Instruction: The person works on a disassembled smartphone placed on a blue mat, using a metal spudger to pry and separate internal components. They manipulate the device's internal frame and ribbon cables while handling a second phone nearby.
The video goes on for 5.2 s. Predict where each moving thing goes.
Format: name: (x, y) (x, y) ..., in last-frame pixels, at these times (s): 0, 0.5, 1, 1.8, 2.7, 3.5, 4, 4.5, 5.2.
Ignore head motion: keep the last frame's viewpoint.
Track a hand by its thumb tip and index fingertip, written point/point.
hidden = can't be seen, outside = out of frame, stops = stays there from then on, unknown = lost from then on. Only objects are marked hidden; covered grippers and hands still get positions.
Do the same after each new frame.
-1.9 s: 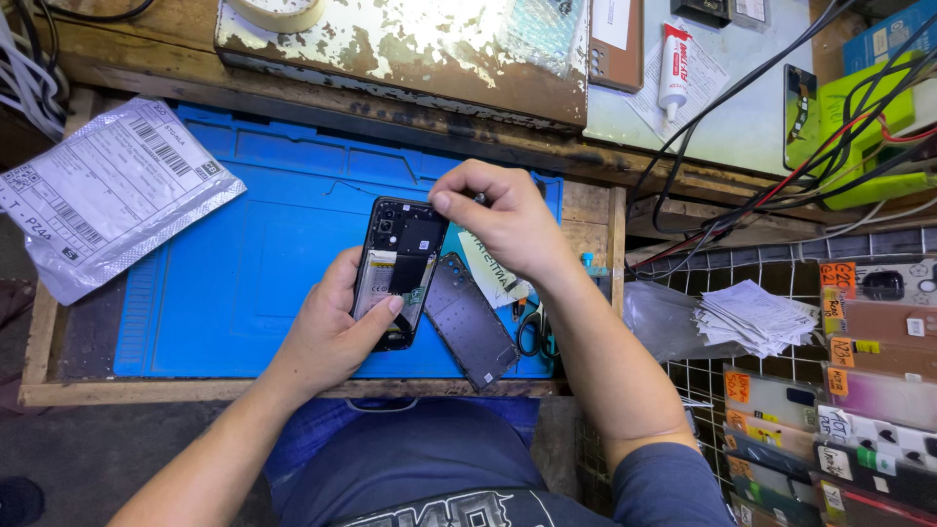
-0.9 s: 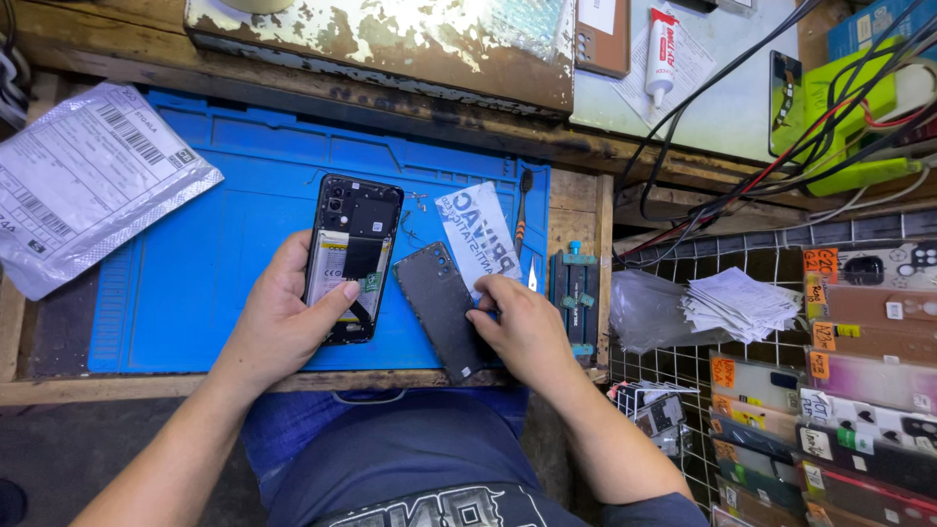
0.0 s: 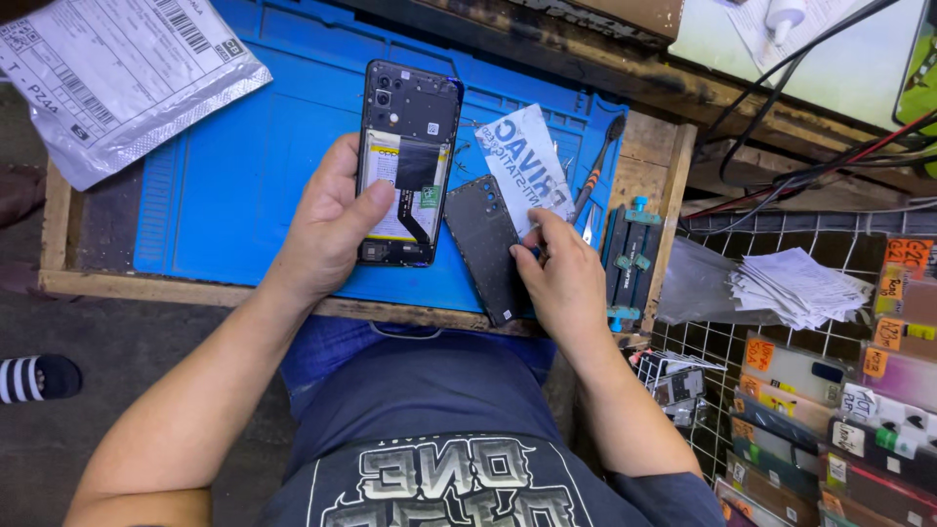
opened smartphone with exposed battery: (406, 164) (405, 163) (380, 169) (411, 169) (428, 196) stops
phone back cover, glossy teal with black inside: (488, 250) (490, 255) (494, 253) (570, 253) (597, 278) outside stops
left hand: (390, 185)/(400, 142) (354, 180)/(396, 145) (358, 202)/(369, 145) (410, 181)/(411, 145) (496, 221)/(500, 212) (451, 298)/(459, 281) (275, 186)/(268, 176) (258, 157)/(260, 151) (458, 56)/(437, 39)
right hand: (518, 250)/(533, 215) (523, 249)/(532, 222) (525, 249)/(537, 220) (603, 290)/(602, 267) (643, 293)/(632, 283) outside (673, 82)/(717, 36) (679, 179)/(691, 157) outside

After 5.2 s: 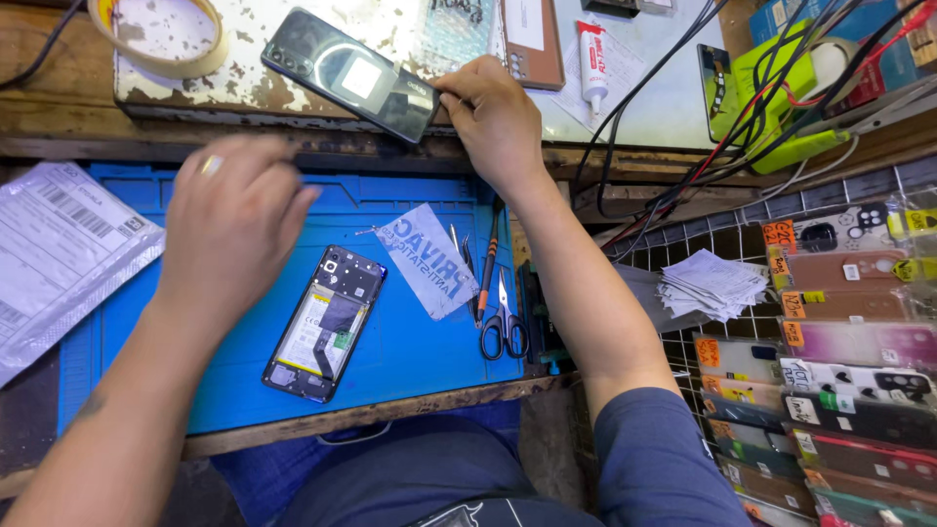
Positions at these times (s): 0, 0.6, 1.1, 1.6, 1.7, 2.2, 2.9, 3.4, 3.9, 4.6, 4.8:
phone back cover, glossy teal with black inside: (351, 75) (389, 83) (384, 87) (387, 91) (386, 90) (386, 91) (371, 91) stops
left hand: (311, 201)/(288, 194) (378, 133)/(361, 115) (379, 130)/(367, 103) (381, 135)/(367, 112) (381, 134)/(367, 114) (379, 134)/(365, 113) (358, 135)/(346, 121) stops
right hand: (447, 98)/(440, 88) (480, 121)/(485, 118) (474, 130)/(481, 127) (475, 141)/(483, 136) (476, 143)/(485, 135) (501, 152)/(509, 149) (465, 130)/(460, 113) (455, 126)/(455, 116) (462, 114)/(464, 109) (529, 106)/(529, 104) (566, 124)/(565, 122)

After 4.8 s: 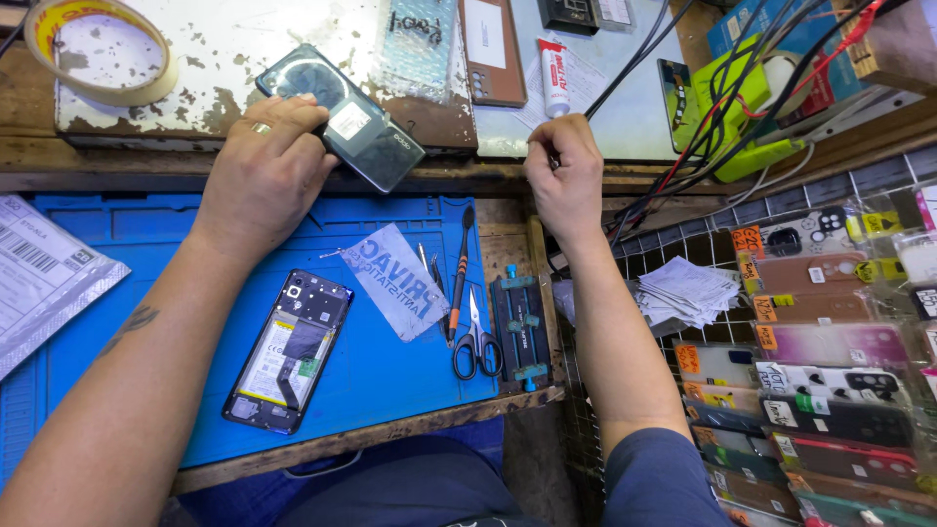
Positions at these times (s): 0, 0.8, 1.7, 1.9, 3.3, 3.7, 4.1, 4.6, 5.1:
right hand: (537, 145)/(535, 143) (427, 138)/(422, 124) (418, 129)/(427, 123) (424, 136)/(435, 131) (484, 147)/(488, 137) (425, 147)/(416, 122) (430, 149)/(429, 146) (466, 140)/(467, 138) (530, 222)/(536, 215)

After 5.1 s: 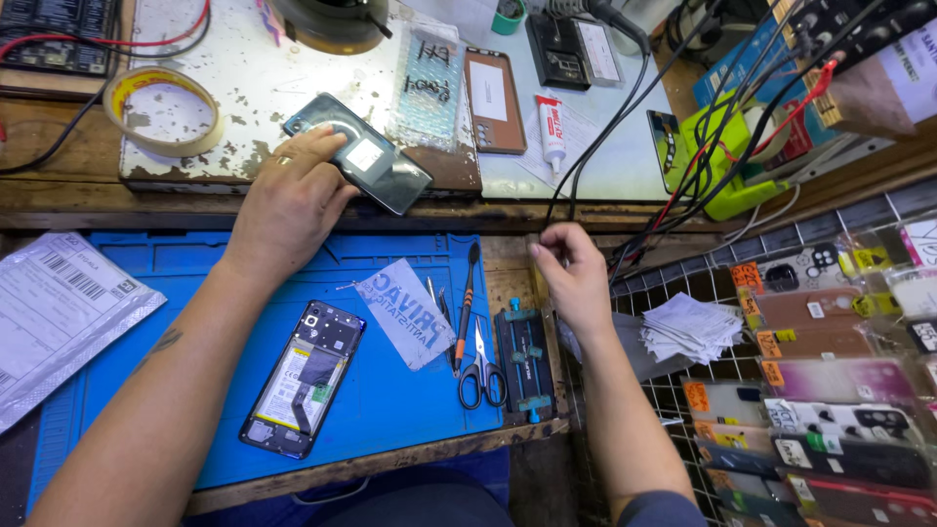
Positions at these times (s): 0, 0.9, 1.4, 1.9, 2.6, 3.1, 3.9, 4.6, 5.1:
opened smartphone with exposed battery: (305, 378) (305, 378) (305, 378) (322, 375) (361, 379) stops
slim metal spudger tool: hidden hidden hidden hidden hidden (470, 269) (335, 394) (302, 421) (306, 414)
left hand: (354, 191)/(334, 186) (41, 501)/(34, 499) unknown
right hand: (534, 249)/(540, 242) (588, 274)/(597, 258) (550, 260)/(549, 248) (510, 260)/(505, 246) (431, 290)/(431, 273) (480, 251)/(479, 236) (347, 394)/(345, 377) (320, 435)/(291, 429) (336, 421)/(304, 417)

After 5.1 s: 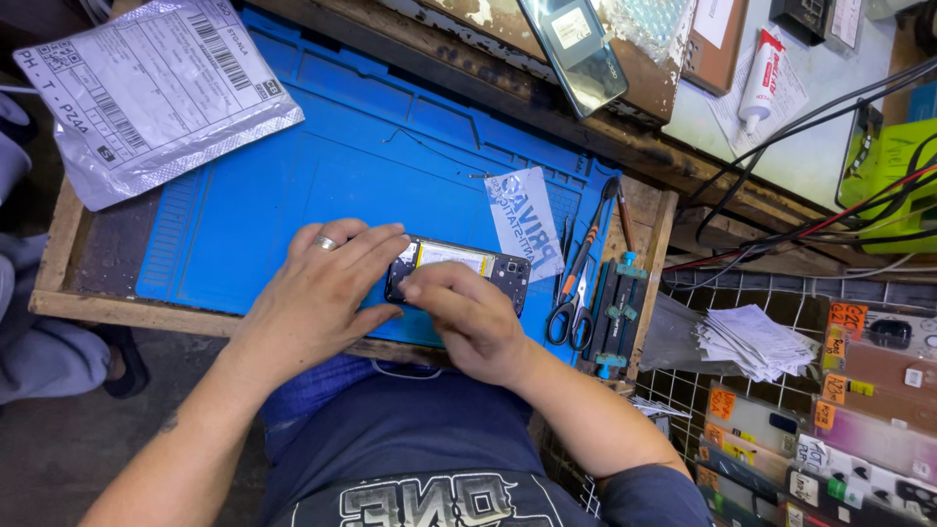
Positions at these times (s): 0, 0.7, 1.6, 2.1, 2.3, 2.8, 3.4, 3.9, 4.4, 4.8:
slim metal spudger tool: (410, 293) (415, 291) (413, 298) (408, 305) (412, 305) (434, 287) (446, 286) (446, 287) (449, 284) (467, 280)
left hand: (393, 316)/(403, 240) (394, 315)/(404, 242) (394, 317)/(404, 243) (393, 314)/(404, 243) (389, 314)/(399, 258) (387, 306)/(382, 291) (385, 303)/(383, 289) (384, 299)/(382, 285) (375, 317)/(379, 301) (372, 321)/(378, 297)
right hand: (430, 311)/(415, 296) (428, 314)/(414, 288) (422, 304)/(432, 281) (407, 315)/(406, 295) (413, 309)/(414, 285) (426, 296)/(435, 266) (449, 292)/(469, 261) (445, 294)/(464, 264) (447, 291)/(469, 260) (456, 286)/(466, 247)

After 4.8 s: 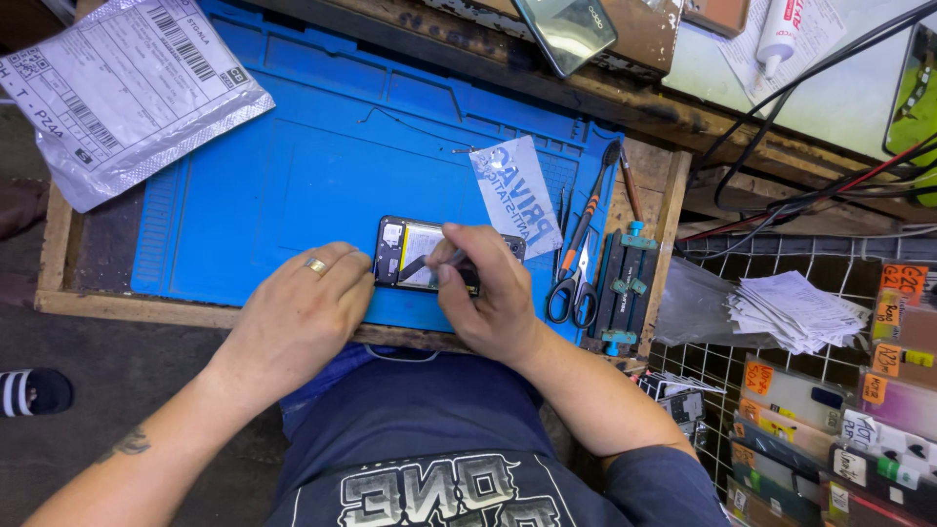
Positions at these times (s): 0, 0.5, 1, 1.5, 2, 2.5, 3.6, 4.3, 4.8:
slim metal spudger tool: (451, 261) hidden hidden hidden hidden hidden (437, 253) (446, 263) (403, 287)
left hand: (358, 306)/(364, 282) (372, 305)/(365, 301) (368, 286)/(365, 277) (351, 269)/(347, 257) (361, 299)/(355, 279) (369, 280)/(357, 285) (258, 358)/(262, 345) (249, 349)/(251, 332) (270, 359)/(266, 347)
right hand: (442, 267)/(444, 226) (420, 280)/(401, 250) (418, 284)/(398, 247) (418, 281)/(397, 246) (421, 270)/(400, 237) (418, 279)/(395, 250) (439, 258)/(426, 234) (442, 273)/(447, 220) (401, 291)/(401, 264)

